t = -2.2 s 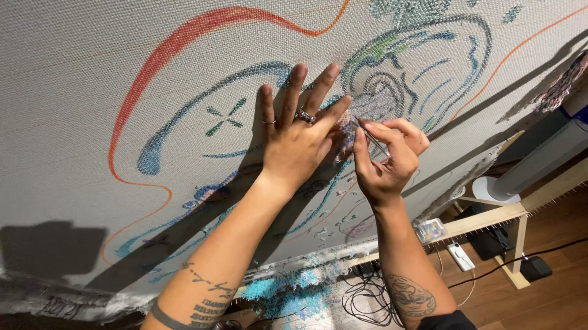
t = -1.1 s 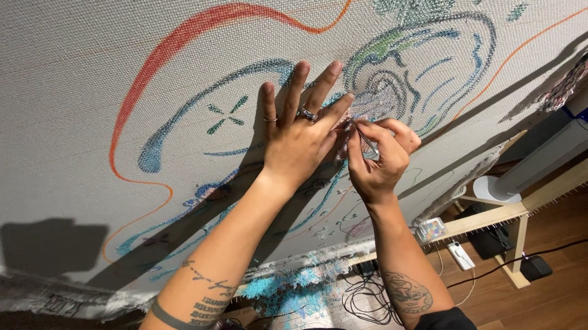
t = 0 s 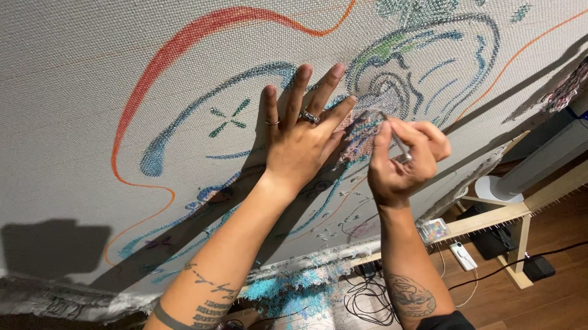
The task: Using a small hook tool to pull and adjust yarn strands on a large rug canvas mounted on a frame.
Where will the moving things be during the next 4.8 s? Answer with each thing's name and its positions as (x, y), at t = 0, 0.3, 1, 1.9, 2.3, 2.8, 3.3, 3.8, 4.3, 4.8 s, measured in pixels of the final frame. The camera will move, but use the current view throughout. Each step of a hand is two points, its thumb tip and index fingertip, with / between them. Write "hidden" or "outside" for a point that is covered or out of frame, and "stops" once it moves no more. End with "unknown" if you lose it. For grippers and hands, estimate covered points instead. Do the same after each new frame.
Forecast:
metal tweezers: (398, 140) (371, 142) (371, 145) (371, 145) (398, 143) (373, 147) (371, 149) (392, 154) (416, 145) (414, 142)
left hand: (345, 125)/(353, 93) (351, 122)/(353, 92) (352, 121)/(352, 92) (348, 122)/(352, 92) (348, 128)/(355, 93) (348, 125)/(355, 93) (346, 125)/(354, 94) (351, 140)/(358, 103) (352, 162)/(346, 147) (352, 189)/(336, 187)
right hand: (382, 125)/(388, 124) (357, 135)/(363, 131) (358, 137)/(363, 133) (359, 138)/(365, 132) (384, 129)/(388, 126) (360, 137)/(363, 133) (357, 139)/(360, 135) (373, 152)/(379, 144) (394, 146)/(390, 141) (394, 140)/(394, 134)

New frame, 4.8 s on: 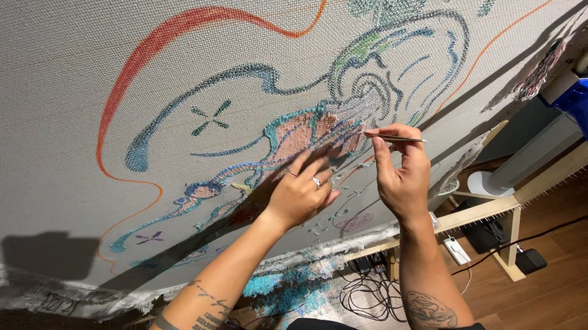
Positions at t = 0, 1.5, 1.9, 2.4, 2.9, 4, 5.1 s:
metal tweezers: (395, 138) (346, 134) (374, 132) (347, 135) (349, 135) (356, 142) (375, 139)
left hand: (340, 185)/(325, 184) (330, 127)/(337, 91) (325, 128)/(334, 90) (329, 129)/(334, 91) (327, 132)/(335, 92) (327, 122)/(332, 88) (328, 123)/(332, 88)
right hand: (376, 135)/(376, 130) (334, 121)/(336, 117) (359, 117)/(362, 112) (335, 121)/(337, 120) (337, 123)/(339, 121) (344, 133)/(348, 124) (361, 126)/(367, 119)

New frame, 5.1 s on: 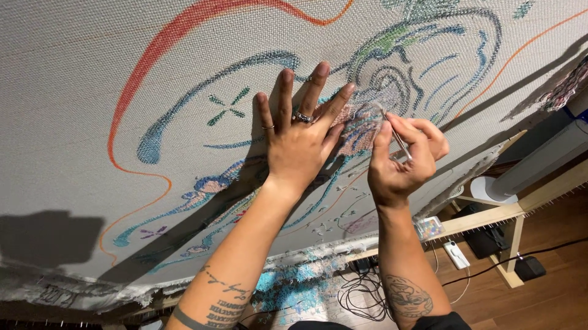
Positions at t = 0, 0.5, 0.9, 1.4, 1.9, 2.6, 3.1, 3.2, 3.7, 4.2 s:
metal tweezers: (397, 138) (360, 140) (381, 139) (369, 137) (389, 135) (399, 129) (369, 130) (387, 132) (367, 132) (368, 132)
right hand: (383, 124)/(390, 118) (350, 133)/(353, 126) (367, 130)/(373, 123) (356, 127)/(362, 124) (377, 119)/(381, 118) (384, 114)/(389, 108) (357, 122)/(361, 114) (374, 117)/(378, 113) (354, 125)/(356, 118) (355, 123)/(358, 117)

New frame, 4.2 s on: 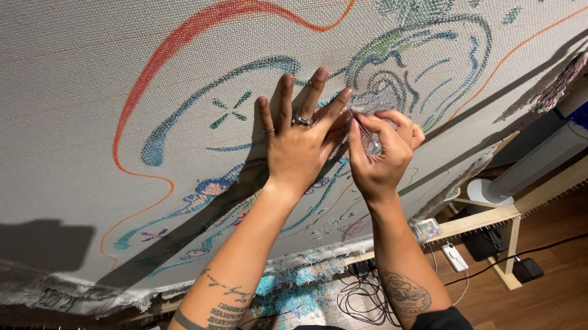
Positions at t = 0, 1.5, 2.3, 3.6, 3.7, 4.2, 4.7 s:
metal tweezers: (366, 133) (390, 134) (361, 131) (381, 135) (372, 130) (393, 132) (370, 137)
left hand: (351, 125)/(350, 89) (340, 130)/(347, 93) (343, 130)/(346, 94) (342, 131)/(346, 95) (342, 131)/(347, 96) (335, 136)/(346, 97) (345, 132)/(348, 97)
right hand: (354, 125)/(357, 119) (372, 135)/(376, 131) (352, 124)/(353, 118) (364, 131)/(368, 124) (358, 129)/(363, 123) (376, 124)/(382, 118) (355, 129)/(358, 124)

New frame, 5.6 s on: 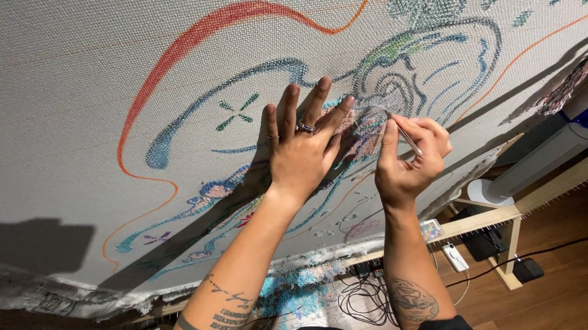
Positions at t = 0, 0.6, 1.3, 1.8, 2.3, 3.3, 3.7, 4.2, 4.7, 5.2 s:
metal tweezers: (404, 135) (382, 141) (386, 145) (371, 146) (395, 149) (397, 136) (375, 134) (374, 137) (375, 135) (407, 136)
left hand: (342, 131)/(351, 97) (344, 134)/(352, 98) (343, 132)/(352, 97) (344, 133)/(352, 98) (343, 133)/(351, 98) (353, 135)/(333, 135) (345, 130)/(352, 100) stops
right hand: (388, 125)/(395, 119) (366, 132)/(371, 129) (369, 132)/(374, 130) (356, 141)/(361, 133) (376, 151)/(381, 140) (376, 128)/(385, 124) (359, 126)/(366, 122) (359, 124)/(365, 123) (361, 126)/(367, 124) (393, 128)/(397, 123)

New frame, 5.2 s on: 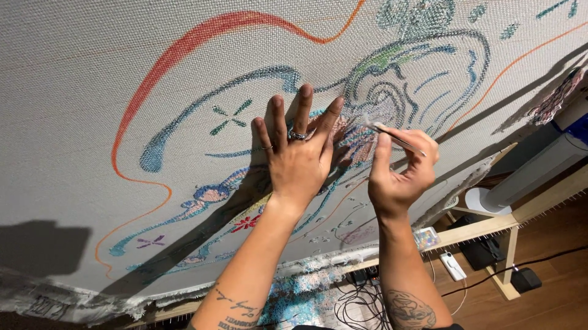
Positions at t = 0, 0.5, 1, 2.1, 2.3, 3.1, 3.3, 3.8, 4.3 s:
metal tweezers: (400, 141) (365, 142) (377, 146) (370, 143) (390, 143) (370, 142) (362, 140) (368, 145) (402, 141)
right hand: (386, 133)/(390, 128) (353, 131)/(359, 129) (363, 137)/(369, 133) (355, 131)/(363, 129) (375, 131)/(383, 128) (357, 133)/(363, 131) (348, 131)/(354, 128) (355, 136)/(362, 133) (381, 130)/(389, 126)

